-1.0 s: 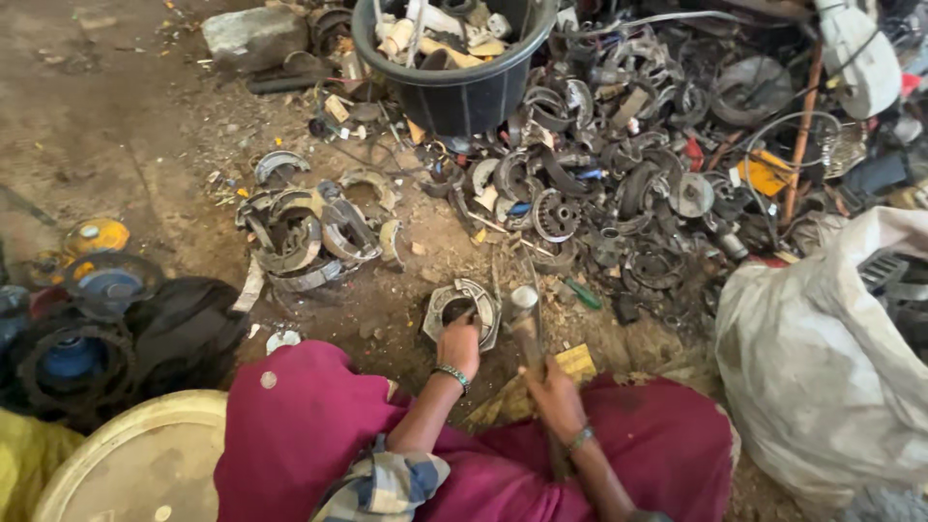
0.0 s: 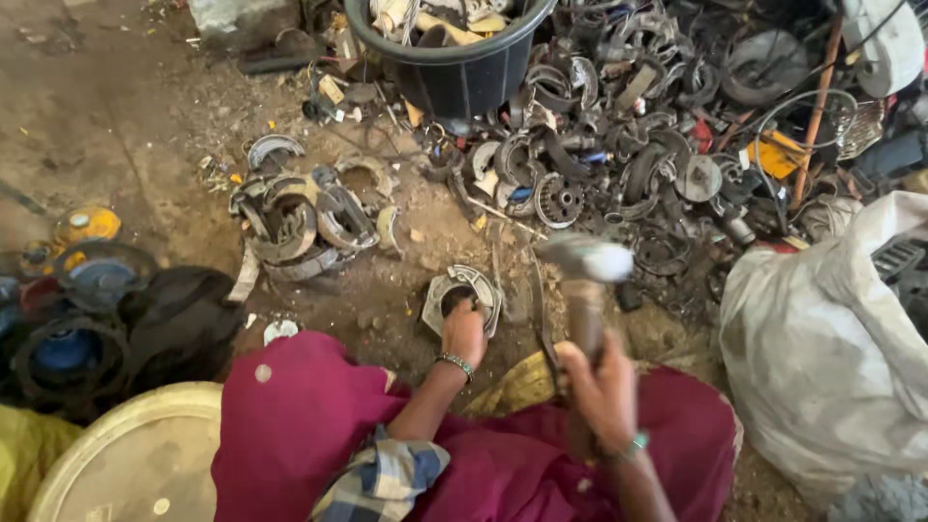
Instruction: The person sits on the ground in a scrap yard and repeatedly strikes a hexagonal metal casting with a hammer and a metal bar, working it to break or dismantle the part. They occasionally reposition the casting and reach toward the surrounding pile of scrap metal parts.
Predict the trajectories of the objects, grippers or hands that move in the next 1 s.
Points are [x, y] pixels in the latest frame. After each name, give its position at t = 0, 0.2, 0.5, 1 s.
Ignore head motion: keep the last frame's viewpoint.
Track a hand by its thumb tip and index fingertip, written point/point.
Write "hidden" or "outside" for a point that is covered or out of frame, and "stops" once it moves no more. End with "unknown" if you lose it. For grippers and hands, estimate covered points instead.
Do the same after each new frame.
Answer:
metal hammer with wooden handle: [584, 312] [664, 313] [538, 341] [599, 346]
right hand: [566, 345]/[579, 338] [607, 344]/[620, 328] [529, 362]/[544, 354] [607, 340]/[595, 346]

